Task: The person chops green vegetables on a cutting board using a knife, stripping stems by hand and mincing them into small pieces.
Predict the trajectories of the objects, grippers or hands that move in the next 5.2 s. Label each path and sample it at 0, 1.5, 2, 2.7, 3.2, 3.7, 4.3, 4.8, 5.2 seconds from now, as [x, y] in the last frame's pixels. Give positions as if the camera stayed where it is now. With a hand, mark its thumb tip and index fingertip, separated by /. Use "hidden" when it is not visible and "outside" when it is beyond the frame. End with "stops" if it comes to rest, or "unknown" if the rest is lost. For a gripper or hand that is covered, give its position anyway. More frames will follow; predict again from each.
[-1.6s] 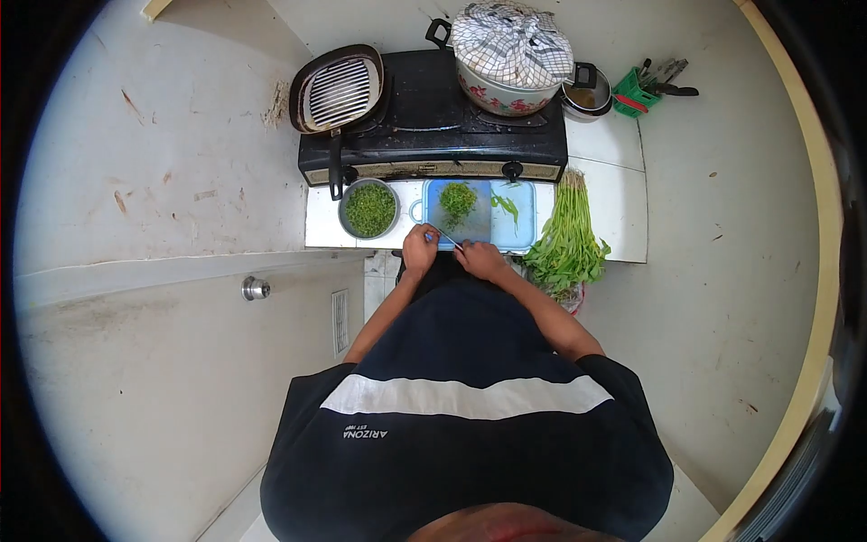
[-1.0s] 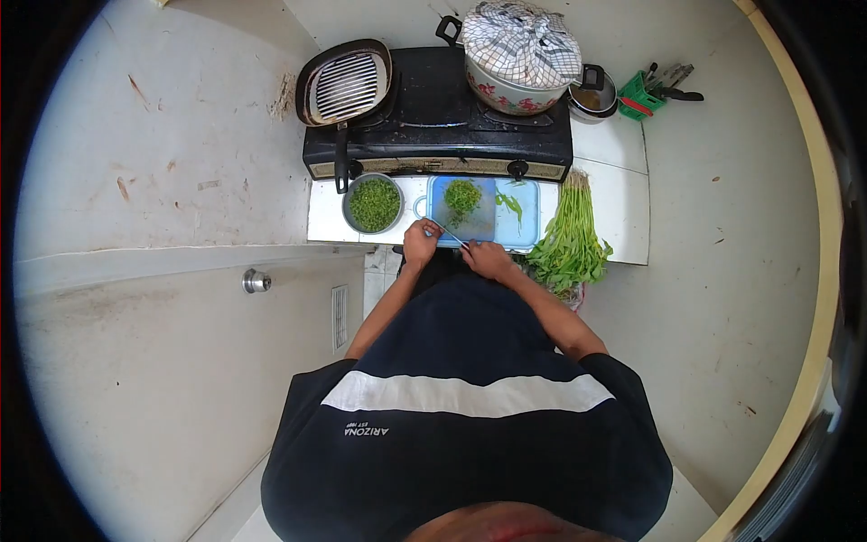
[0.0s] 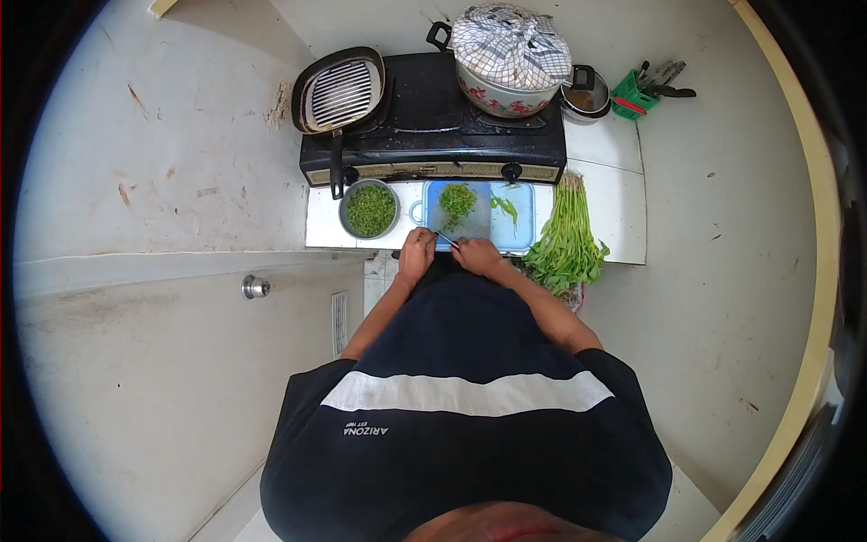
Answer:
small kitchen knife: [446, 238] [460, 223] [461, 232] stops
right hand: [452, 250]/[464, 248] [467, 240]/[480, 242] [466, 248]/[478, 249] stops

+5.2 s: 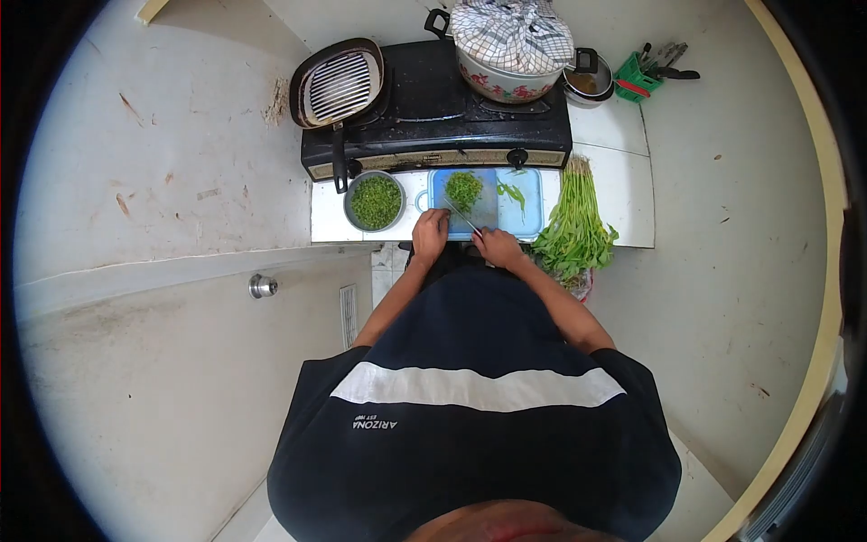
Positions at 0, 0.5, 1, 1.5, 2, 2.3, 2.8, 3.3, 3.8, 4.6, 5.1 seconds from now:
small kitchen knife: [467, 221] [462, 225] [462, 224] [467, 228] [463, 239] [457, 228] [460, 234] stops
right hand: [472, 238]/[484, 238] [468, 238]/[479, 239] [469, 242]/[482, 246] [471, 244]/[481, 247] [463, 253]/[476, 261] [458, 243]/[471, 250] [460, 250]/[474, 257] stops

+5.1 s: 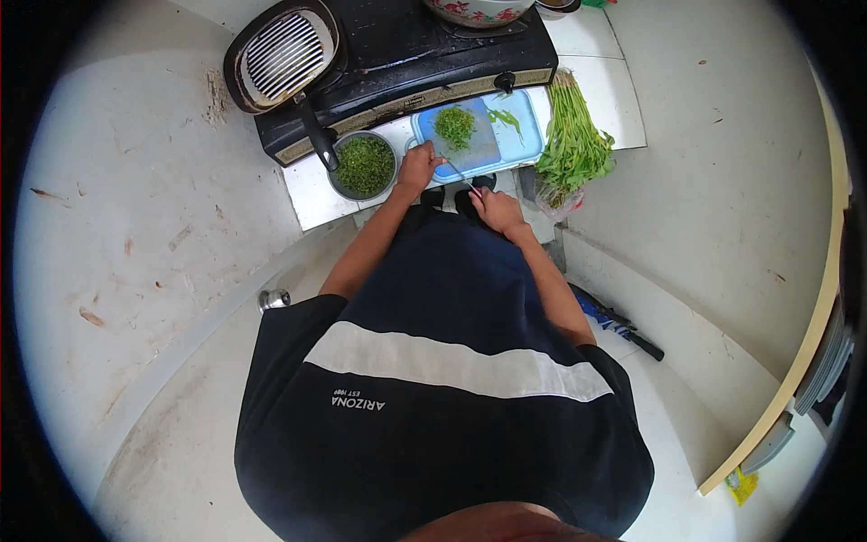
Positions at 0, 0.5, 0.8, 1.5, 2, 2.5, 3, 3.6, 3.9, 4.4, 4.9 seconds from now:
small kitchen knife: [463, 178] [464, 175] [463, 174] [462, 177] [465, 176] [467, 178] [485, 154] [472, 170] [471, 149] [492, 155] [489, 149]
left hand: [445, 162]/[429, 159] [443, 161]/[431, 159] [442, 160]/[431, 159] [441, 160]/[430, 160] [441, 162]/[427, 162] [442, 163]/[427, 163] [458, 166]/[466, 140] [442, 175]/[436, 151] [440, 188]/[431, 164] [464, 178]/[467, 146] [457, 175]/[462, 143]
right hand: [469, 195]/[484, 198] [471, 191]/[484, 196] [471, 191]/[484, 197] [470, 196]/[483, 200] [472, 193]/[485, 198] [476, 196]/[489, 197] [493, 166]/[507, 163] [492, 181]/[502, 174] [487, 162]/[498, 158] [502, 165]/[511, 158] [503, 161]/[512, 153]

